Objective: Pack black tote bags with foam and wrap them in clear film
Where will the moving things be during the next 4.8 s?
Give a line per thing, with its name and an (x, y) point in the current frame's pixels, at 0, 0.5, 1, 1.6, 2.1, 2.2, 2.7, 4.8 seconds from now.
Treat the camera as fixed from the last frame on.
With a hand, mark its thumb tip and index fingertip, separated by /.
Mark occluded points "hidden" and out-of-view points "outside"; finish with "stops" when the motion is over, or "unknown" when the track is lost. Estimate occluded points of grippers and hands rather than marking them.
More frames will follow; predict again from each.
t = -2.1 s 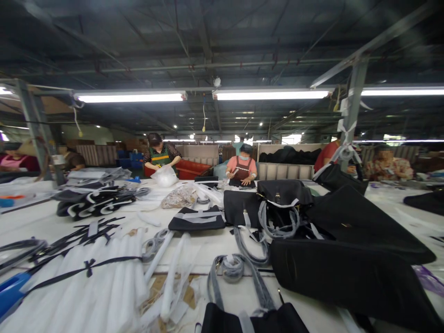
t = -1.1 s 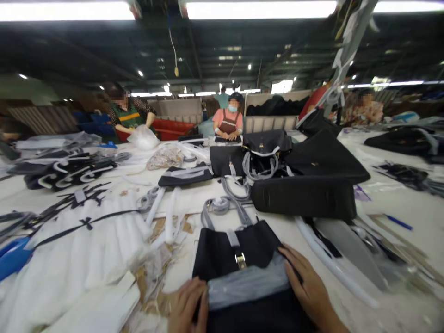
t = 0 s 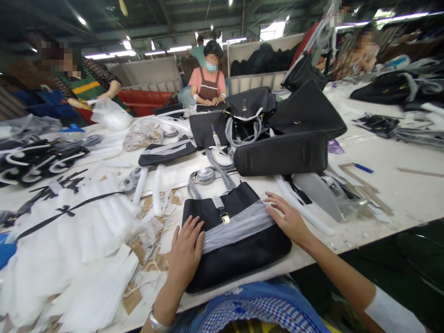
black tote bag with clear film band: (234, 236) (230, 237) (232, 237) (232, 237) (234, 235) (234, 234) (234, 235) (183, 185)
left hand: (202, 234)/(205, 222) (262, 225)/(262, 217) (266, 220)/(264, 215) (254, 230)/(254, 213) (231, 241)/(230, 219) (221, 234)/(221, 216) (199, 233)/(203, 219) (110, 182)/(116, 173)
right hand: (269, 208)/(264, 202) (273, 217)/(272, 216) (271, 214)/(273, 216) (270, 235)/(262, 216) (263, 235)/(255, 211) (257, 231)/(250, 207) (256, 212)/(248, 200) (223, 139)/(225, 131)

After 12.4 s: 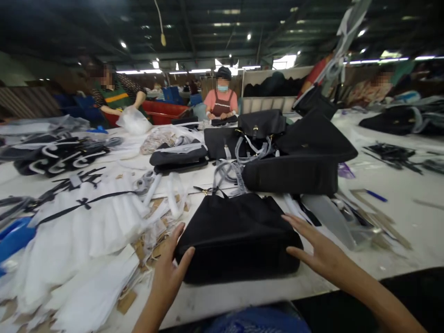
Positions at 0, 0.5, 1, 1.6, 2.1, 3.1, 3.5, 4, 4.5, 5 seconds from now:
black tote bag: (237, 237) (237, 248) (235, 248) (255, 238) (263, 236) (260, 225) (254, 233) (239, 234) (234, 239) (238, 236)
left hand: (190, 245)/(184, 224) (189, 235)/(188, 229) (269, 204)/(265, 202) (268, 182)/(262, 179) (270, 178)/(267, 177) (269, 208)/(255, 199) (266, 205)/(259, 203) (268, 190)/(266, 186) (253, 189)/(251, 192) (258, 190)/(255, 193)
right hand: (287, 246)/(283, 215) (292, 266)/(286, 241) (292, 270)/(285, 245) (288, 257)/(289, 229) (301, 250)/(275, 227) (300, 271)/(276, 248) (280, 212)/(271, 204) (247, 206)/(245, 198) (252, 210)/(253, 200) (266, 266)/(265, 232)

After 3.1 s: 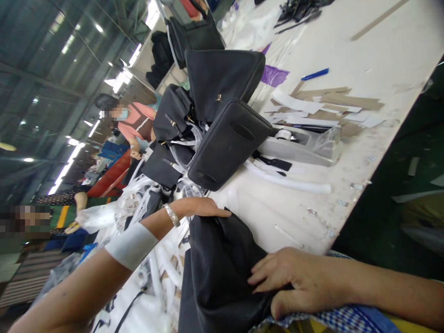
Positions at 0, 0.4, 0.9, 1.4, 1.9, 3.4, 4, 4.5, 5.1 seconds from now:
black tote bag: (222, 273) (229, 276) (225, 276) (232, 270) (226, 279) (228, 280) (227, 274) (230, 277) (218, 299)
left hand: (232, 215)/(214, 218) (222, 224)/(220, 219) (215, 200)/(214, 192) (215, 193)/(219, 195) (216, 195)/(220, 195) (232, 197)/(234, 202) (237, 197)/(238, 201) (235, 198)/(238, 194) outside
right hand: (278, 327)/(247, 298) (239, 216)/(228, 211) (220, 221)/(214, 212) (229, 217)/(221, 208) (265, 300)/(248, 240) (231, 259)/(247, 254) (235, 255)/(236, 232) (255, 290)/(242, 260) (262, 265)/(250, 244)

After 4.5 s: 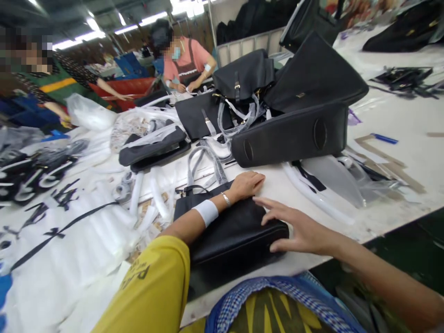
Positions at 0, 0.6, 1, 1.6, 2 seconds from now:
black tote bag: (229, 236) (224, 240) (237, 238) (238, 235) (235, 238)
left hand: (264, 183)/(264, 182) (145, 268)/(162, 245) (182, 293)/(173, 269) (184, 269)/(172, 254) (185, 279)/(198, 250)
right hand: (271, 252)/(261, 228) (272, 241)/(263, 222) (279, 232)/(272, 213) (265, 216)/(264, 198) (240, 214)/(234, 198)

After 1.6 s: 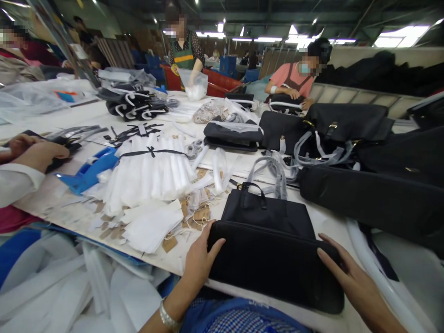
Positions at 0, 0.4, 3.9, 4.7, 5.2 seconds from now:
black tote bag: (272, 250) (275, 249) (259, 247) stops
white wrapping strip: hidden hidden outside (266, 216) (265, 213)
left hand: (221, 239)/(213, 221) (225, 247)/(246, 233) outside/(440, 204) (289, 201)/(282, 206) (286, 205)/(278, 208)
right hand: (323, 251)/(321, 236) (309, 232)/(303, 215) (284, 193)/(272, 189) (303, 192)/(289, 184) (281, 194)/(273, 191)

